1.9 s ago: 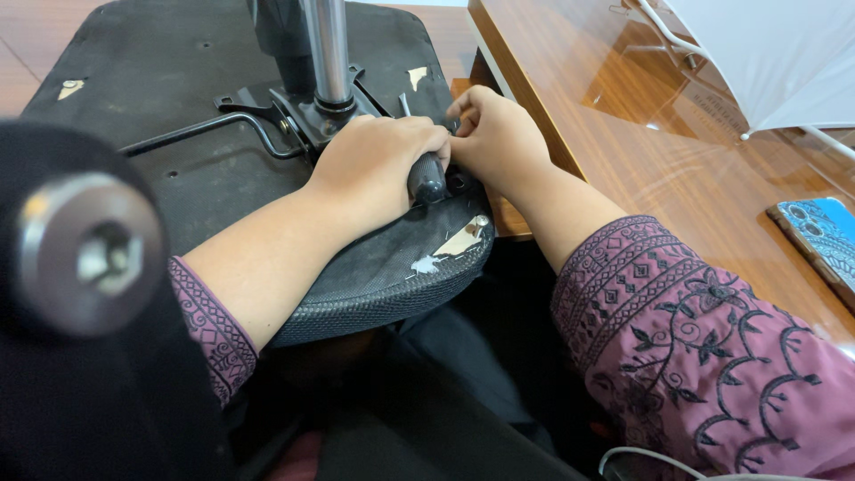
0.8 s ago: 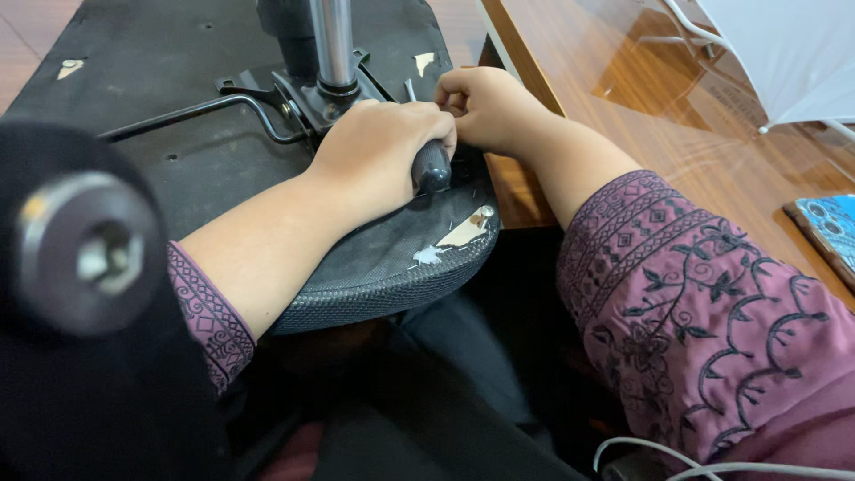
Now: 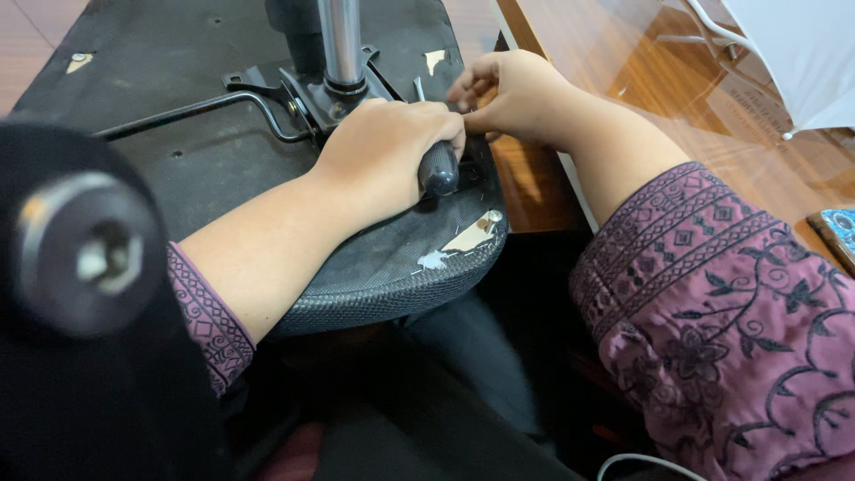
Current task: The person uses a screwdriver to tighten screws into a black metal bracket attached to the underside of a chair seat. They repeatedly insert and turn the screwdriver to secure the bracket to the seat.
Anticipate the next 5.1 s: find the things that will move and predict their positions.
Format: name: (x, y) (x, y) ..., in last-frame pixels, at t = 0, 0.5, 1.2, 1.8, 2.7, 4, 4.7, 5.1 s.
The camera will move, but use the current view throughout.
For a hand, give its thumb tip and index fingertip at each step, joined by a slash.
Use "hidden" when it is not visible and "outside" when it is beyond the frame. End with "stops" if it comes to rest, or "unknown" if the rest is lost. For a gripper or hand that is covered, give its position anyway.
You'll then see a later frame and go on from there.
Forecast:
black-handled screwdriver: (432, 142) (431, 143) (433, 146) (437, 120) (429, 102) hidden (385, 121) (385, 121)
small silver screw: hidden hidden (472, 117) (471, 108) hidden (352, 110) (169, 125) outside
left hand: (433, 164)/(453, 152) (434, 168)/(449, 156) (436, 174)/(451, 155) (447, 146)/(445, 102) (419, 125)/(446, 72) (341, 118)/(351, 101) (153, 140)/(157, 105) outside
right hand: (459, 129)/(455, 113) (455, 136)/(457, 119) (461, 108)/(458, 96) (451, 69)/(455, 101) (434, 121)/(459, 114) (352, 106)/(359, 98) (168, 134)/(150, 89) (118, 139)/(186, 130)

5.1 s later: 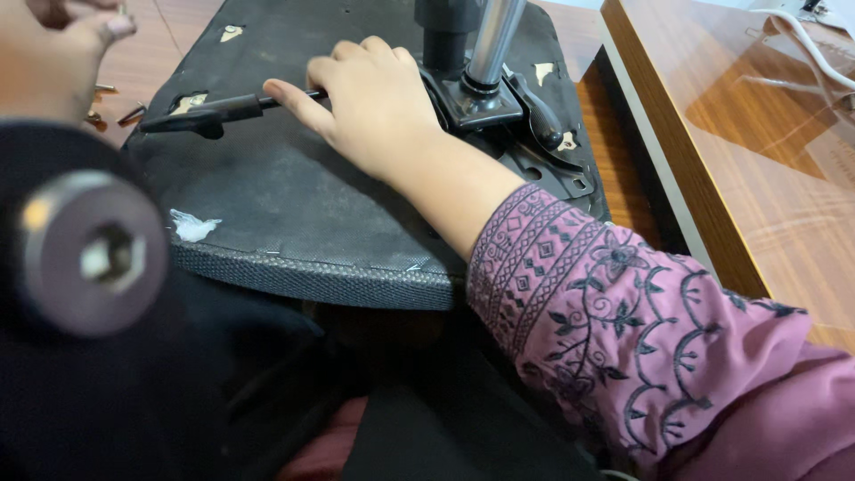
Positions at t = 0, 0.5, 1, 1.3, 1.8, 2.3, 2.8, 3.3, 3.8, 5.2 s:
black-handled screwdriver: (529, 103) (529, 103) (529, 103) (529, 103) (529, 103) (538, 77) (549, 71) (547, 71) (543, 72) (676, 30)
left hand: (131, 19)/(115, 11) (150, 128)/(153, 114) (138, 86)/(132, 78) (126, 19)/(137, 34) (403, 123)/(390, 120) (485, 216)/(487, 200) (545, 175)/(549, 147) (533, 162)/(536, 127) (531, 181)/(533, 142) (543, 204)/(550, 165)
right hand: (273, 93)/(322, 93) (268, 99)/(322, 99) (294, 129)/(320, 77) (342, 169)/(350, 79) (510, 103)/(504, 92) (514, 113)/(518, 78) (540, 84)/(525, 67) (536, 77)/(517, 72) (521, 78)/(511, 72) outside

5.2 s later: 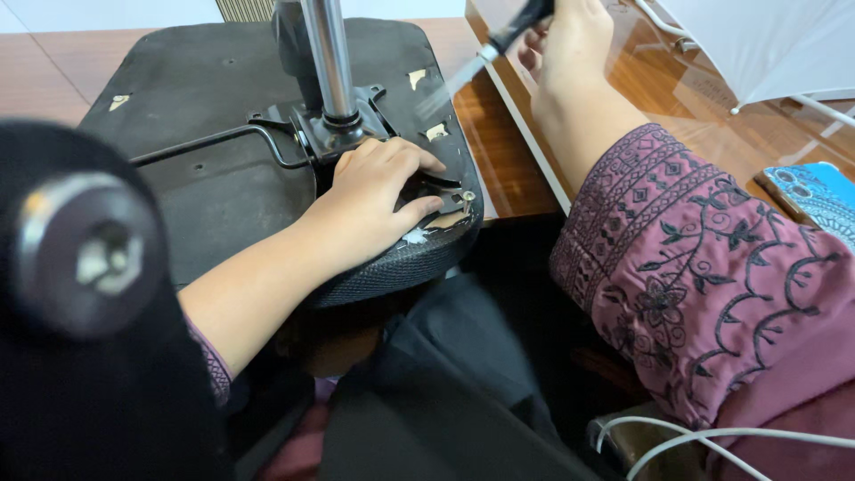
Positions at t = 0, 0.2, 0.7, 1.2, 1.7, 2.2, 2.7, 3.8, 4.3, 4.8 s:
black-handled screwdriver: (508, 35) (520, 56) (453, 58) (403, 53) (420, 51) (408, 53) (430, 32) (442, 41) (442, 50) (465, 32)
left hand: (438, 207)/(436, 171) (451, 195)/(441, 153) (465, 192)/(461, 178) (460, 177)/(446, 161) (446, 169)/(440, 141) (442, 169)/(438, 136) (438, 167)/(446, 149) (436, 155)/(448, 151) (445, 170)/(444, 154) (446, 180)/(456, 168)
right hand: outside/(545, 4) outside/(526, 7) outside/(439, 12) (388, 52)/(384, 14) (389, 76)/(392, 62) (380, 69)/(403, 49) (412, 44)/(421, 44) (404, 36)/(430, 22) (435, 23)/(409, 50) (462, 0)/(435, 30)

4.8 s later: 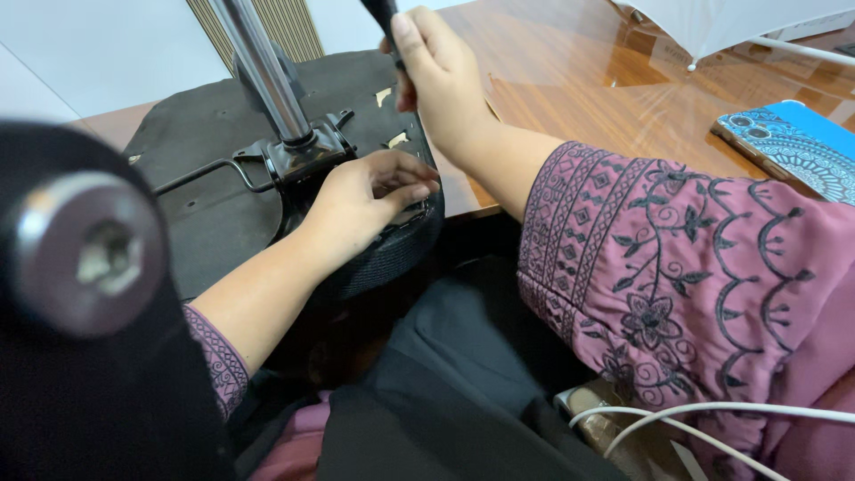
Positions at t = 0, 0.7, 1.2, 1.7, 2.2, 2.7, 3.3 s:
black-handled screwdriver: (399, 53) (444, 89) (442, 92) (442, 91) (441, 94) (439, 96) (424, 96)
small silver screw: (421, 200) (415, 197) (414, 191) (419, 193) (420, 192) (414, 190) (375, 155)
left hand: (420, 193)/(428, 180) (417, 205)/(423, 190) (422, 207)/(406, 193) (420, 206)/(421, 191) (425, 207)/(432, 180) (423, 206)/(412, 191) (373, 156)/(361, 141)
right hand: (403, 24)/(387, 55) (454, 67)/(432, 93) (452, 73)/(432, 98) (453, 72)/(432, 98) (452, 73)/(430, 100) (449, 76)/(428, 102) (430, 65)/(406, 101)

